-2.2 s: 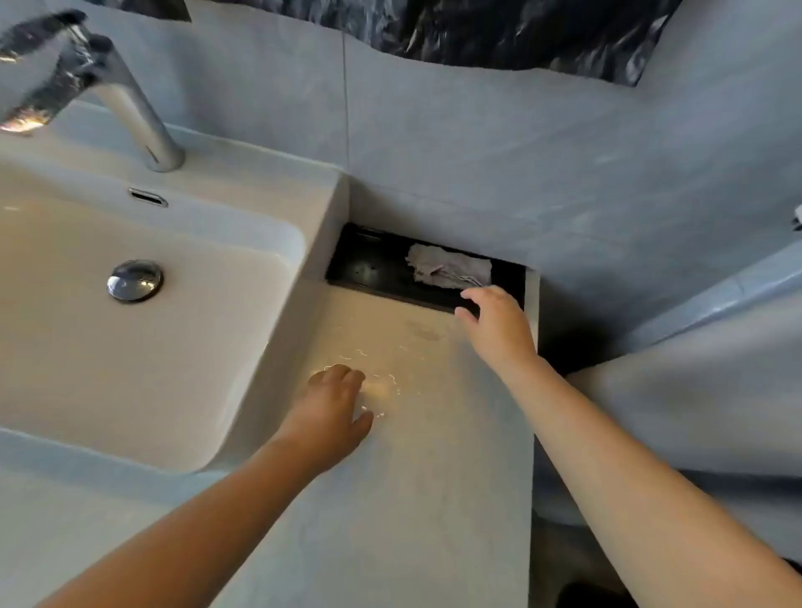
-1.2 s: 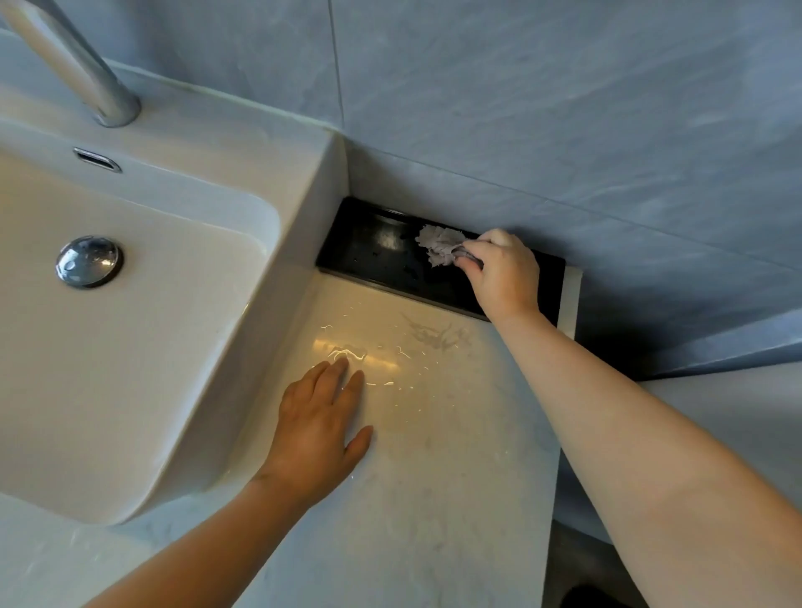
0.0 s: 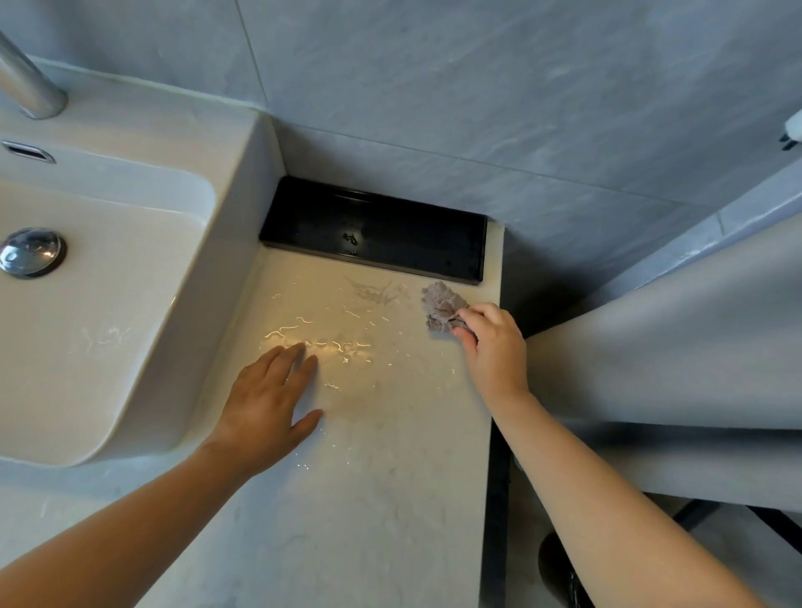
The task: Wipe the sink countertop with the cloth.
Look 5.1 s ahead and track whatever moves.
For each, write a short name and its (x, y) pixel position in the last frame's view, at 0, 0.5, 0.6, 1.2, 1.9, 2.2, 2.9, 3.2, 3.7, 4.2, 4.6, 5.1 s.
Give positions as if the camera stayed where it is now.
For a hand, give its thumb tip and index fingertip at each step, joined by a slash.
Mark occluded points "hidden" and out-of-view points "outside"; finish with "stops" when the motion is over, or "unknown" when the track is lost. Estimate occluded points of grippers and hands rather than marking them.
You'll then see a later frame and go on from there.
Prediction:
small gray cloth: (445, 307) (424, 349) (433, 308) (412, 291) (375, 331) (388, 278) (345, 347) (328, 382) (341, 268) (307, 336) (285, 378) (291, 270)
left hand: (322, 410)/(305, 368) (320, 413)/(306, 367) (321, 412)/(308, 366) (320, 416)/(309, 364) (274, 432)/(255, 387) (274, 431)/(256, 384) (270, 421)/(255, 387) (254, 452)/(237, 419) (245, 455)/(230, 424) (247, 457)/(232, 423) (234, 477)/(221, 430) (193, 511)/(185, 468)
right hand: (458, 329)/(460, 311) (434, 372)/(435, 362) (445, 331)/(449, 319) (424, 312)/(430, 296) (391, 353)/(396, 338) (404, 294)/(409, 281) (366, 367)/(367, 349) (349, 403)/(353, 389) (358, 285)/(362, 274) (331, 353)/(330, 337) (310, 395)/(310, 387) (311, 281)/(314, 271)

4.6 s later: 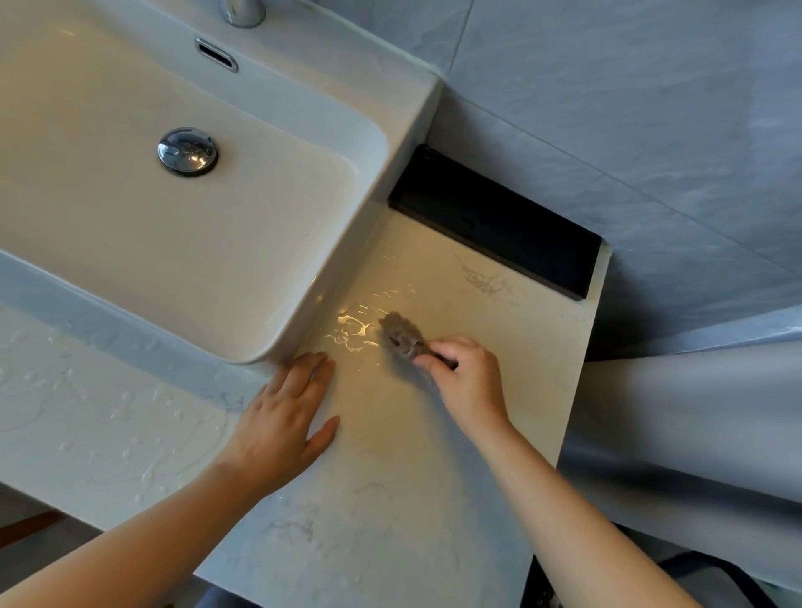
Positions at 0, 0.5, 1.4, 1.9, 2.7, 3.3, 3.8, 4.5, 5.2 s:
small gray cloth: (405, 337) (419, 237) (376, 326) (390, 229) (340, 329) (375, 240) (331, 313) (394, 307) (296, 384)
left hand: (339, 415)/(323, 368) (297, 434)/(284, 393) (291, 438)/(284, 397) (270, 445)/(253, 399) (266, 443)/(254, 396) (267, 444)/(254, 393) (264, 448)/(254, 396) (258, 455)/(251, 399) (248, 461)/(248, 398)
right hand: (416, 360)/(416, 352) (430, 253)/(432, 244) (394, 347)/(395, 337) (397, 242)/(401, 238) (360, 345)/(355, 339) (382, 256)/(381, 231) (342, 331)/(336, 306) (404, 323)/(399, 305) (311, 403)/(307, 383)

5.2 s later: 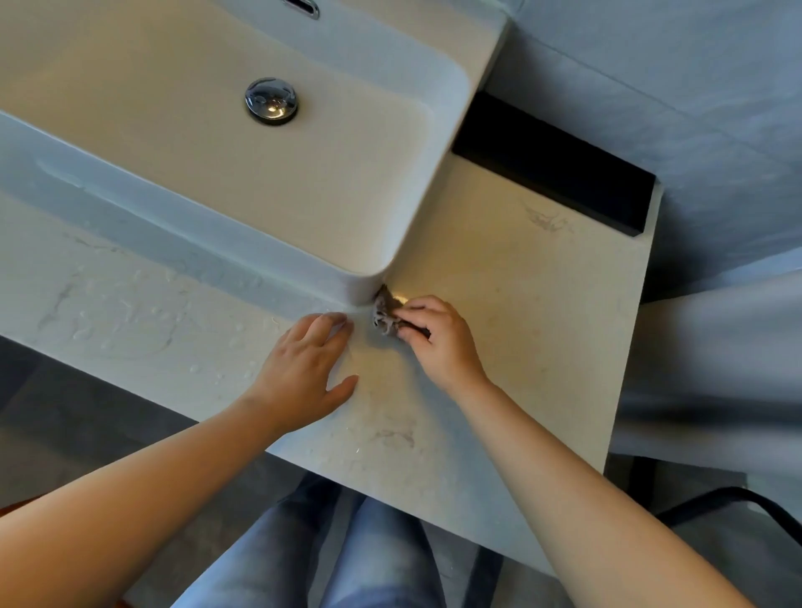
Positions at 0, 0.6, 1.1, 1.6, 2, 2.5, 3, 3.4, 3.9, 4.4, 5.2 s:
small gray cloth: (387, 313) (513, 260) (458, 321) (549, 300) (541, 309) (492, 392) (613, 323) (583, 349) (542, 432) (609, 371) (564, 462)
left hand: (358, 377)/(344, 328) (362, 380)/(343, 329) (391, 401)/(369, 357) (415, 433)/(392, 384) (420, 434)/(395, 382) (426, 431)/(395, 383) (470, 471)/(440, 418) (472, 475)/(442, 419) (474, 479)/(443, 420) (481, 482)/(445, 418) (472, 512)/(445, 439)
right hand: (403, 329)/(396, 312) (518, 274)/(520, 262) (471, 343)/(469, 326) (558, 319)/(555, 305) (552, 327)/(553, 313) (509, 413)/(503, 394) (624, 341)/(624, 325) (595, 368)/(594, 351) (557, 455)/(554, 433) (619, 393)/(619, 377) (569, 491)/(572, 471)

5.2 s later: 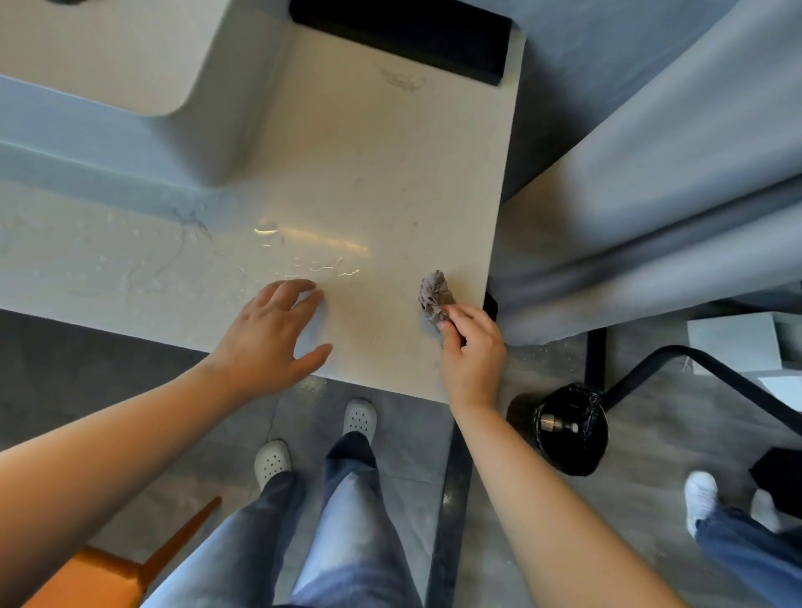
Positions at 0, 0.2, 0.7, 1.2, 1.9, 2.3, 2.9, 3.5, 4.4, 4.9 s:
small gray cloth: (436, 298) (423, 320) (416, 313) (402, 274) (398, 251) (351, 259) (316, 315) (318, 245) (287, 203) (237, 292)
left hand: (332, 343)/(316, 297) (310, 363)/(297, 318) (264, 369)/(247, 318) (262, 371)/(248, 319) (264, 377)/(248, 319) (263, 376)/(250, 319) (210, 374)/(187, 321) (201, 379)/(183, 327) (197, 377)/(182, 327) (194, 377)/(183, 324)
right hand: (443, 323)/(445, 306) (427, 347)/(429, 329) (425, 337)/(423, 322) (410, 297)/(414, 280) (410, 270)/(407, 258) (363, 281)/(365, 264) (333, 331)/(323, 325) (330, 266)/(332, 249) (301, 222)/(302, 209) (255, 310)/(249, 294)

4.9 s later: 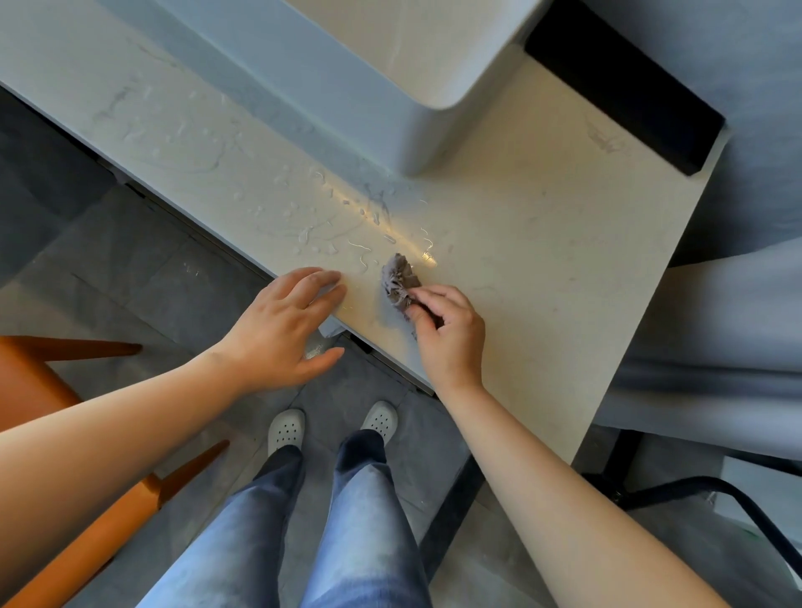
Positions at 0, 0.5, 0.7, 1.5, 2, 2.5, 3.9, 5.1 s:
small gray cloth: (401, 283) (435, 175) (413, 199) (533, 349) (554, 399) (457, 336) (327, 297) (375, 183)
left hand: (342, 349)/(339, 292) (342, 347)/(339, 290) (340, 348)/(339, 291) (337, 365)/(333, 297) (337, 370)/(336, 294) (326, 350)/(336, 291) (271, 325)/(293, 276) (283, 312)/(295, 277)
right hand: (411, 306)/(410, 290) (443, 198)/(442, 186) (424, 218)/(421, 203) (536, 375)/(541, 358) (542, 421)/(553, 410) (446, 360)/(456, 346) (329, 324)/(333, 306) (389, 204)/(383, 186)

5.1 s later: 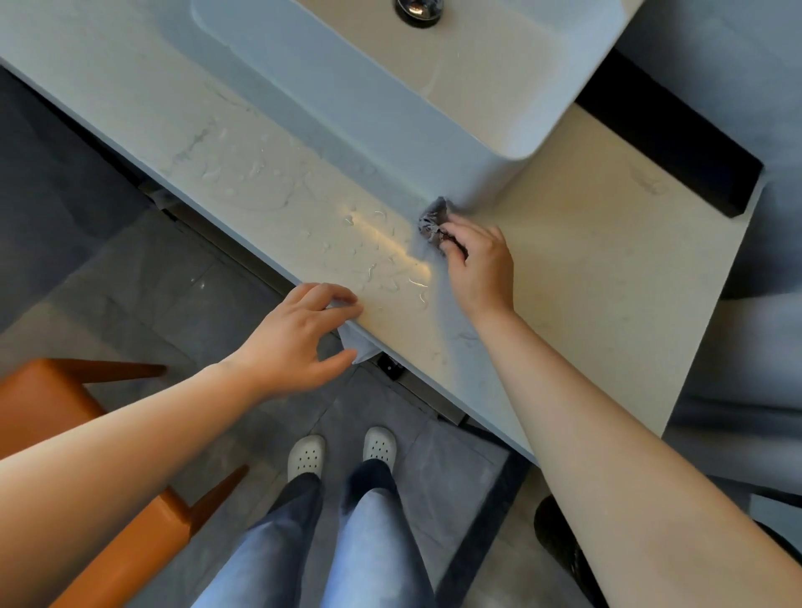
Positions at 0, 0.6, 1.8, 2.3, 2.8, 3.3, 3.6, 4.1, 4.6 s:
small gray cloth: (435, 222) (395, 275) (375, 274) (419, 197) (396, 185) (331, 292) (417, 288) (427, 252) (465, 208)
left hand: (353, 350)/(359, 313) (342, 328)/(344, 293) (309, 318)/(298, 255) (315, 314)/(300, 248) (310, 314)/(301, 254) (273, 304)/(291, 250) (283, 306)/(291, 251) (292, 309)/(292, 250) (294, 307)/(291, 245)
right hand: (450, 244)/(444, 225) (413, 298)/(407, 278) (386, 300)/(384, 274) (429, 214)/(425, 196) (405, 207)/(402, 187) (342, 294)/(337, 275) (457, 251)/(467, 236) (418, 282)/(434, 255) (468, 216)/(478, 203)

